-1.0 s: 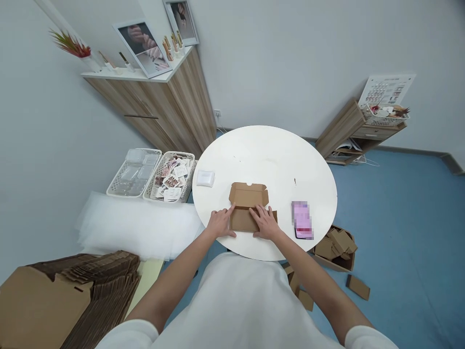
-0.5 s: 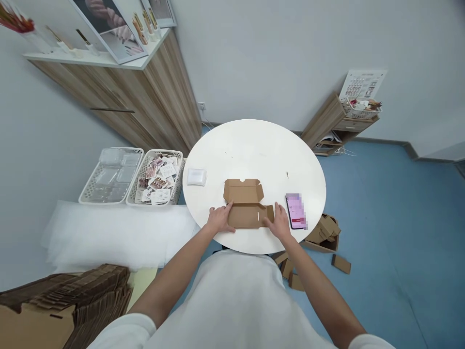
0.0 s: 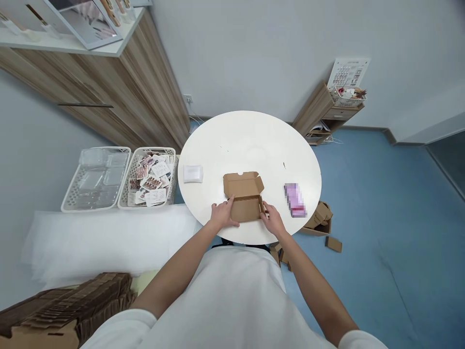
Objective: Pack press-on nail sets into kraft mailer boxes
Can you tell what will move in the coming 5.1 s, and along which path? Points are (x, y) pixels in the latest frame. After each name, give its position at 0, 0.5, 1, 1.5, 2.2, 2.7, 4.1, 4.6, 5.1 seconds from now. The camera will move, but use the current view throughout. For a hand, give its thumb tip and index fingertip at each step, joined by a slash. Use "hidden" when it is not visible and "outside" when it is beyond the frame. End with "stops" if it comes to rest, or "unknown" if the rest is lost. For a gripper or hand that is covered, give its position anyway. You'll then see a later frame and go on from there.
kraft cardboard mailer box: (244, 198) (244, 198) (247, 197) (252, 192) (255, 188) stops
white foam-wrapped packet: (193, 174) (193, 174) (193, 174) (193, 174) (193, 174) (193, 174) (205, 178) (254, 184) (258, 200)
left hand: (240, 227)/(234, 195) (240, 227)/(234, 196) (244, 226)/(238, 195) (249, 218)/(242, 190) (256, 215)/(238, 187) (246, 212)/(229, 188) (200, 184)/(198, 178) (248, 191)/(243, 182) (251, 205)/(251, 195)
right hand: (262, 215)/(263, 202) (263, 209)/(263, 206) (267, 209)/(266, 211) (266, 203)/(267, 194) (265, 203)/(271, 189) (274, 191)/(282, 180) (213, 182)/(215, 177) (262, 191)/(262, 186) (268, 205)/(265, 197)

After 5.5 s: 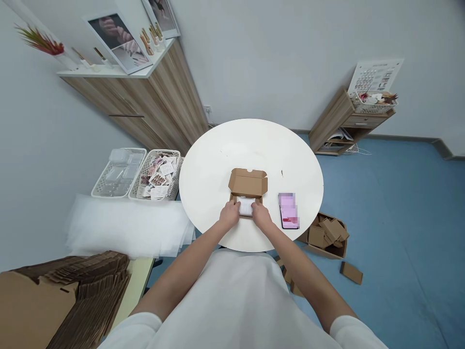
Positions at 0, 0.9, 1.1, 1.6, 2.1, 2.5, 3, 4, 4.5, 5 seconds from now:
kraft cardboard mailer box: (247, 193) (247, 193) (246, 194) (245, 194) (245, 201) (245, 203) (244, 206) (246, 204) (245, 200) (244, 200)
left hand: (238, 213)/(241, 207) (224, 178)/(227, 182) (224, 178)/(231, 183) (226, 197)/(231, 186) (219, 200)/(227, 193) (229, 203)/(228, 202) (228, 211)/(225, 205) (235, 211)/(232, 197) (232, 202)/(230, 193) (231, 203)/(230, 193)
right hand: (256, 214)/(252, 211) (272, 180)/(266, 186) (267, 179)/(260, 186) (264, 197)/(260, 185) (268, 206)/(263, 194) (262, 205)/(261, 202) (260, 214)/(263, 206) (264, 198)/(262, 196) (260, 194)/(260, 198) (261, 195)/(258, 194)

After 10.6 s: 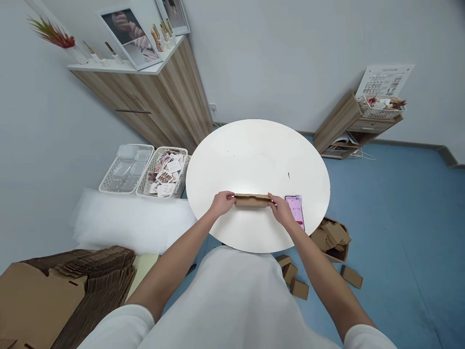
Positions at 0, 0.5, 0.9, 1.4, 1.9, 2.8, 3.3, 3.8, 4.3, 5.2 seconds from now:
kraft cardboard mailer box: (252, 201) (251, 199) (250, 199) (248, 197) (247, 196) (248, 204) (250, 212) (259, 211) (369, 242) hidden
left hand: (234, 200)/(235, 196) (232, 196)/(234, 193) (232, 194)/(233, 196) (229, 196)/(233, 193) (230, 199)/(235, 194) (232, 214)/(233, 210) (238, 213)/(238, 204) (248, 212)/(247, 201) (358, 244)/(354, 226) (253, 231)/(250, 225)
right hand: (271, 203)/(267, 194) (269, 202)/(265, 194) (269, 201)/(264, 193) (267, 200)/(262, 192) (266, 201)/(261, 192) (263, 216)/(264, 212) (263, 222)/(268, 214) (271, 224)/(277, 218) (382, 262)/(385, 258) (297, 228)/(297, 218)

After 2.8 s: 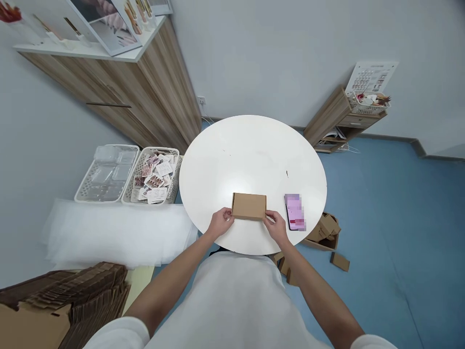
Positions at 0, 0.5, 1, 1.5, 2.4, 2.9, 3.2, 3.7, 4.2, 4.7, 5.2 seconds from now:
kraft cardboard mailer box: (249, 207) (250, 212) (262, 213) (376, 238) hidden hidden hidden hidden hidden hidden hidden
press-on nail set card: hidden hidden hidden hidden hidden hidden hidden hidden (150, 196) (159, 197) (150, 186)
left hand: (234, 218)/(234, 213) (239, 216)/(238, 206) (250, 215)/(248, 203) (357, 240)/(352, 222) (256, 233)/(252, 227) (216, 243)/(216, 235) (195, 249)/(195, 242) (165, 244)/(161, 236) (147, 205)/(145, 198) (156, 200)/(154, 196) (148, 191)/(149, 191)
right hand: (266, 218)/(266, 213) (265, 223)/(269, 215) (274, 226)/(279, 218) (378, 254)/(380, 249) (299, 227)/(297, 217) (276, 223)/(277, 215) (240, 227)/(238, 216) (193, 223)/(187, 215) (160, 199)/(158, 193) (165, 200)/(164, 190) (159, 187)/(155, 177)

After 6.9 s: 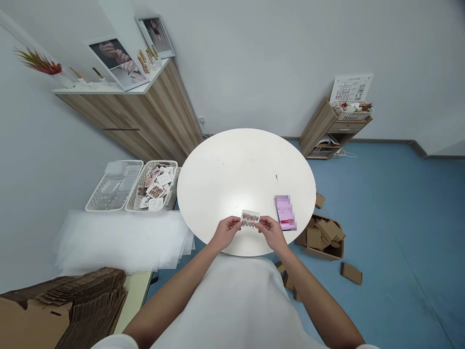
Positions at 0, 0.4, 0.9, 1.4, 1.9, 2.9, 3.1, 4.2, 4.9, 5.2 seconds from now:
press-on nail set card: (250, 219) (248, 220) (247, 224) (245, 220) (219, 211) (189, 188) stops
left hand: (242, 224)/(244, 224) (240, 222)/(240, 223) (239, 230)/(236, 211) (240, 233)/(239, 211) (215, 222)/(213, 203) (185, 193)/(186, 183) (185, 193)/(186, 183) (184, 198)/(181, 184) (178, 210)/(176, 202) (141, 224)/(138, 219)
right hand: (257, 224)/(256, 221) (255, 231)/(258, 212) (254, 235)/(256, 214) (254, 234)/(254, 212) (228, 220)/(227, 202) (195, 195)/(198, 184) (195, 195)/(197, 184) (191, 197)/(197, 185) (188, 204)/(188, 202) (163, 208)/(162, 207)

